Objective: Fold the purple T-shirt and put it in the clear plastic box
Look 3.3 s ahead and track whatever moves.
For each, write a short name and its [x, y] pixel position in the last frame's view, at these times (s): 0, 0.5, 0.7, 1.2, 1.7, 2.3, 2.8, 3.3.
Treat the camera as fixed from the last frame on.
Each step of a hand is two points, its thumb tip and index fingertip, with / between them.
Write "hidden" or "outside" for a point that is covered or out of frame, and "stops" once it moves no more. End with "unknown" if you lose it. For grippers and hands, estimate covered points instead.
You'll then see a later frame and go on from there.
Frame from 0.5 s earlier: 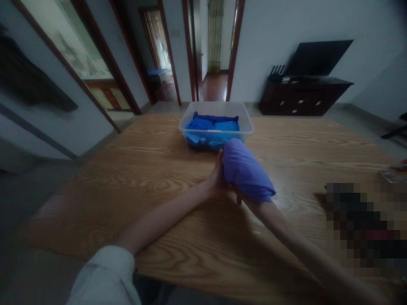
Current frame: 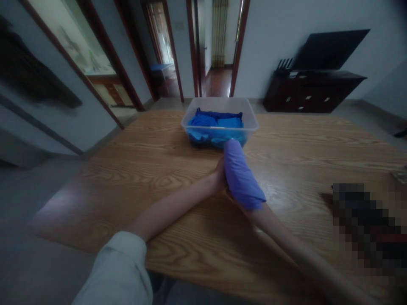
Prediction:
purple T-shirt: [243, 181] [237, 192] [242, 202] [246, 205] [246, 209] [253, 206] [253, 210] [249, 214]

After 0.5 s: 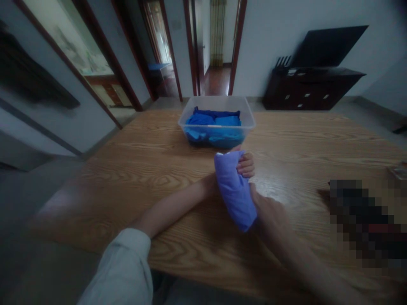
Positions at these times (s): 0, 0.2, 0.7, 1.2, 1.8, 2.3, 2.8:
purple T-shirt: [235, 190] [239, 200] [243, 203] [243, 207] [250, 204] [250, 208] [246, 212]
left hand: [243, 150]/[240, 159] [248, 151]/[237, 163] [242, 193]/[243, 179] [235, 187]/[229, 184] [241, 176]/[237, 173] [241, 179]/[228, 178] [242, 187]/[237, 180]
right hand: [252, 205]/[244, 193] [267, 206]/[253, 196] [245, 213]/[248, 188] [253, 202]/[249, 195] [263, 194]/[259, 194] [261, 198]/[262, 189] [257, 205]/[254, 195]

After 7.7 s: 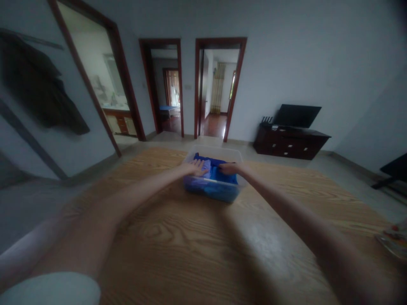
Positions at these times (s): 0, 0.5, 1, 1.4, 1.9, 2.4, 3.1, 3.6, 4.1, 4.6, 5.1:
purple T-shirt: [202, 173] [197, 173] [199, 172] [214, 155] [231, 173] [228, 173] [230, 187] stops
clear plastic box: [213, 176] [213, 176] [213, 176] [213, 176] [213, 176] [213, 176] [216, 181] [217, 185] stops
navy blue polo shirt: [215, 162] [215, 162] [215, 162] [215, 162] [215, 162] [215, 162] [215, 162] [214, 172] [218, 158] hidden outside

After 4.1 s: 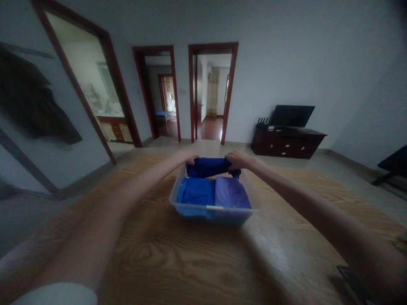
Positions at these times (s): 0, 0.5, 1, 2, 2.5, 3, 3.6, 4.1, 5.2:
clear plastic box: [213, 193] [213, 193] [213, 193] [213, 193] [213, 193] [209, 207] [197, 185] [194, 200] [194, 200]
navy blue polo shirt: [212, 167] hidden hidden hidden hidden outside hidden hidden hidden
left hand: [197, 166]/[198, 163] [173, 215]/[181, 207] [158, 290]/[165, 265] outside/[167, 293] [130, 301]/[137, 289] outside outside outside/[209, 286] [169, 297]/[174, 297]
right hand: [227, 167]/[228, 162] [263, 228]/[259, 211] outside/[250, 270] outside outside [226, 236]/[217, 211] [214, 183]/[217, 186] outside [293, 292]/[276, 271]

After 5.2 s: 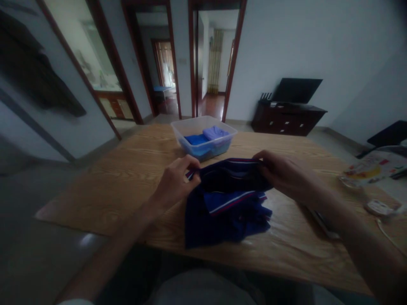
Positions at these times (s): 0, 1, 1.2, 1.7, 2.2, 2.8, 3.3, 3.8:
navy blue polo shirt: [228, 202] [231, 208] [226, 203] [225, 209] [224, 212] [225, 211] [225, 208] [228, 207]
left hand: [195, 172]/[198, 169] [210, 207]/[215, 191] [209, 187]/[211, 185] [207, 191]/[205, 196] [202, 196]/[201, 185] [206, 184]/[214, 184] [226, 182]/[233, 183] [214, 165]/[226, 161]
right hand: [260, 166]/[254, 164] [248, 172]/[246, 173] [257, 168]/[248, 164] [234, 191]/[233, 170] [242, 195]/[239, 193] [250, 191]/[242, 191] [260, 182]/[253, 182] [260, 171]/[256, 170]

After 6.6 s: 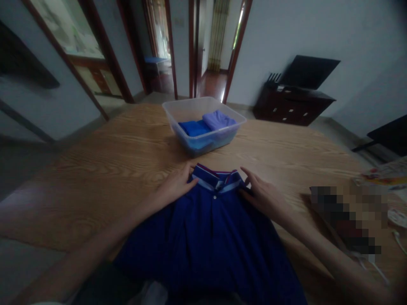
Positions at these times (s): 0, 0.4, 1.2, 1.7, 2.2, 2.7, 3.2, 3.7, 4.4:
navy blue polo shirt: [213, 237] [211, 240] [214, 240] [215, 243] [215, 242] [215, 246] [217, 250] [215, 240] [213, 222]
left hand: [198, 180]/[197, 169] [208, 193]/[221, 176] [202, 193]/[202, 178] [209, 185]/[200, 178] [205, 191]/[209, 173] [194, 190]/[199, 193] [196, 205]/[198, 196] [202, 182]/[199, 177] [204, 160]/[202, 155]
right hand: [242, 189]/[240, 170] [225, 195]/[219, 189] [232, 189]/[229, 187] [229, 184]/[233, 184] [232, 201]/[232, 182] [247, 198]/[240, 199] [252, 217]/[244, 215] [244, 188]/[247, 187] [244, 165]/[246, 162]

